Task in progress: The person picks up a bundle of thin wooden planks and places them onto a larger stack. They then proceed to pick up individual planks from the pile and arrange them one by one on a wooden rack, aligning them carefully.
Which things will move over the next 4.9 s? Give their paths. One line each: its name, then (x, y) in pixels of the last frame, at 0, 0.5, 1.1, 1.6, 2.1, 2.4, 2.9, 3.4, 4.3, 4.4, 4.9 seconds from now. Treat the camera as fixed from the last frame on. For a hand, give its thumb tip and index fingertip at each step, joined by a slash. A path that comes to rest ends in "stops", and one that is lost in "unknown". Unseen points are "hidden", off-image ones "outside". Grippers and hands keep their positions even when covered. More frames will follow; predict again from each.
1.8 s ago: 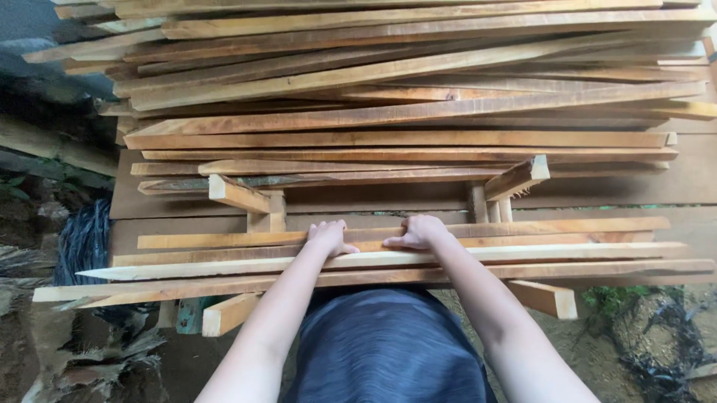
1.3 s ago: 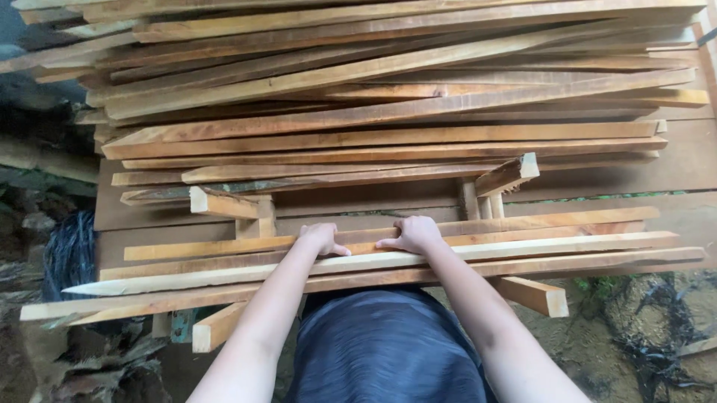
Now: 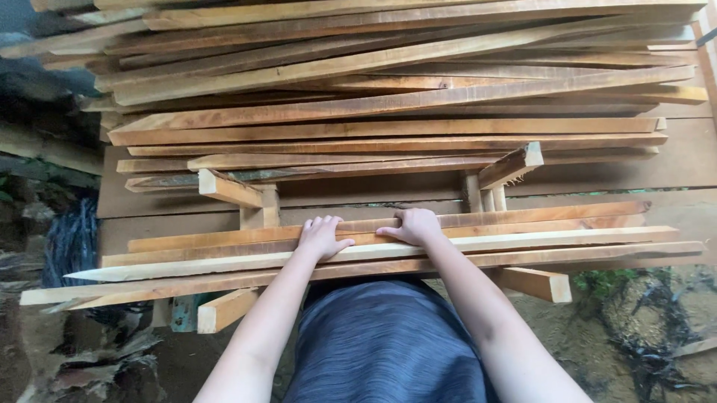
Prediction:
right hand: (378, 233)/(397, 226) (381, 231)/(397, 223) (375, 233)/(393, 224) (380, 229)/(391, 219) (383, 221)/(392, 214) (380, 225)/(392, 220) (371, 234)/(394, 227) (369, 233)/(394, 227) stops

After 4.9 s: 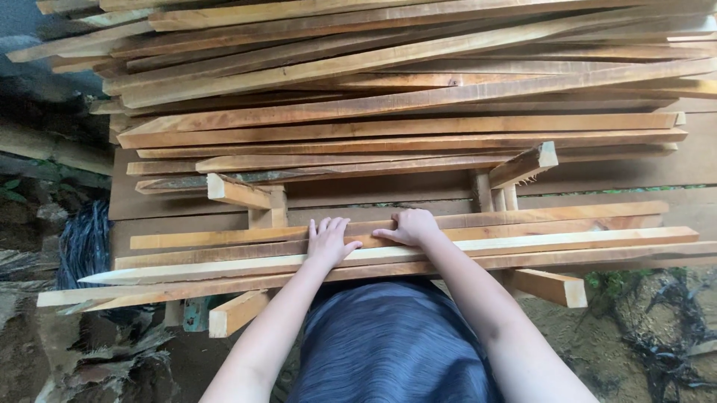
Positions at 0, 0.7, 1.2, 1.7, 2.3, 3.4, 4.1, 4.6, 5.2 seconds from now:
orange square-ended plank: (399, 226) (398, 227) (397, 223) (394, 225) (403, 209) stops
long pale cream plank: hidden hidden hidden hidden outside outside outside outside (378, 9)
left hand: (358, 243)/(348, 221) (359, 243)/(347, 220) (358, 241)/(348, 221) (361, 229)/(349, 227) (369, 97)/(354, 92) outside outside outside (320, 23)/outside
right hand: (374, 233)/(396, 228) (372, 235)/(396, 230) (374, 232)/(396, 228) (377, 227)/(390, 225) (416, 68)/(434, 53) outside outside outside (452, 13)/outside

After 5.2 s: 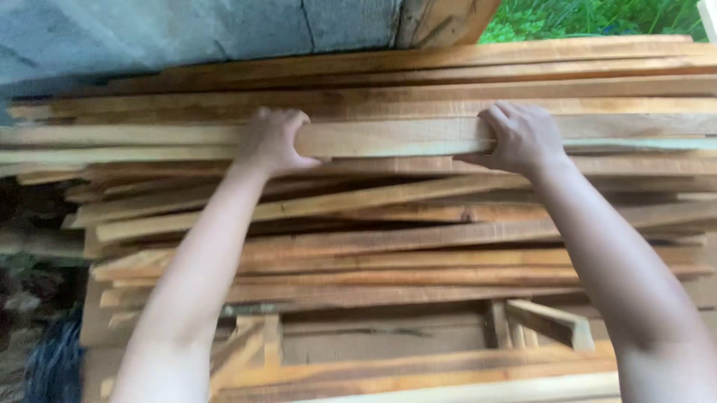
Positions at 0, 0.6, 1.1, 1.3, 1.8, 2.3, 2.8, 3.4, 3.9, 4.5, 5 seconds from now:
pale cream pointed plank: outside outside outside outside outside (384, 402) outside outside outside outside outside
long pale pinkish plank: (392, 138) (394, 327) (389, 373) (383, 362) (388, 368) (391, 360) stops
long pale cream plank: (387, 150) (387, 231) stops
left hand: (324, 163)/(308, 124) (341, 348)/(311, 325) (357, 400)/(334, 379) (350, 379)/(332, 358) (348, 402)/(338, 373) outside/(337, 383) outside/(337, 391) outside/(342, 396) outside/(335, 399) outside/(335, 392) outside/(338, 402)
right hand: (466, 159)/(485, 118) (482, 336)/(491, 304) (437, 378)/(445, 350) (424, 368)/(428, 347) (421, 402)/(425, 381) outside/(421, 380) outside/(420, 391) outside/(423, 401) outside/(422, 395) outside/(421, 393) outside

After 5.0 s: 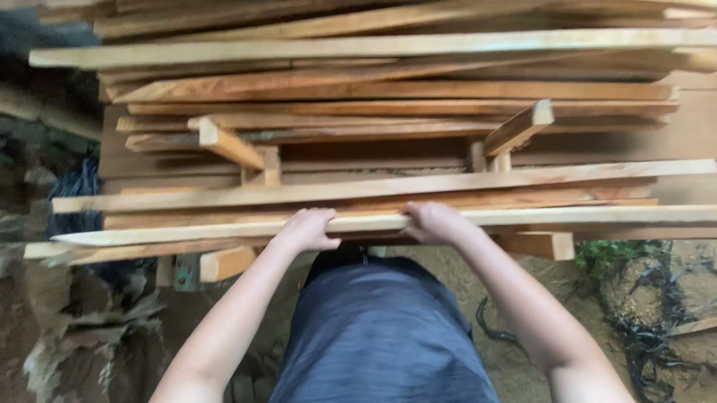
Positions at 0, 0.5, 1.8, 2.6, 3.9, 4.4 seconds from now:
pale cream pointed plank: (383, 223) (362, 227) (364, 227) (370, 222) (367, 235) (368, 234)
orange-brown pointed plank: (381, 232) (366, 234) (364, 223) (370, 226) (356, 228) (358, 227)
long pale pinkish plank: (385, 187) (385, 187) (385, 187) (385, 187) (372, 193) (373, 203)
left hand: (338, 243)/(332, 224) (330, 243)/(329, 221) (332, 245)/(333, 223) (336, 241)/(335, 225) (343, 223)/(334, 228) (351, 222)/(340, 196)
right hand: (407, 233)/(407, 217) (401, 242)/(402, 216) (399, 239)/(401, 214) (404, 232)/(408, 212) (378, 197)/(383, 179) (379, 211)/(384, 199)

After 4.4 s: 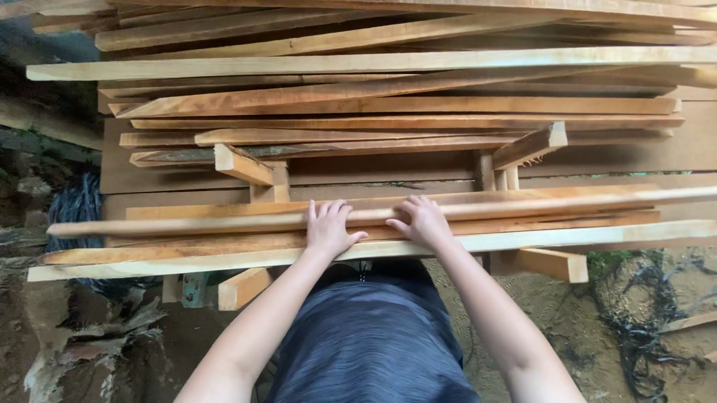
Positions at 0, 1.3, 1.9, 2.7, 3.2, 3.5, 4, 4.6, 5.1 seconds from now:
pale cream pointed plank: (381, 246) (371, 186) (374, 204) (373, 187) stops
orange-brown pointed plank: (370, 240) (334, 194) (363, 192) stops
long pale pinkish plank: (383, 215) (388, 216) (380, 225) (380, 225) (381, 236) stops
left hand: (363, 235)/(351, 209) (345, 201)/(344, 186) (356, 237)/(351, 220) (345, 201)/(341, 188) (352, 251)/(343, 223) (353, 261)/(346, 231) (353, 261)/(347, 230) (355, 258)/(350, 230) (354, 255)/(349, 232)
right hand: (391, 224)/(396, 211) (410, 197)/(408, 180) (410, 231)/(416, 207) (412, 195)/(421, 174) (411, 241)/(416, 223) (406, 246)/(414, 227) (407, 245)/(410, 231) (396, 243)/(399, 227) (398, 243)/(401, 231)

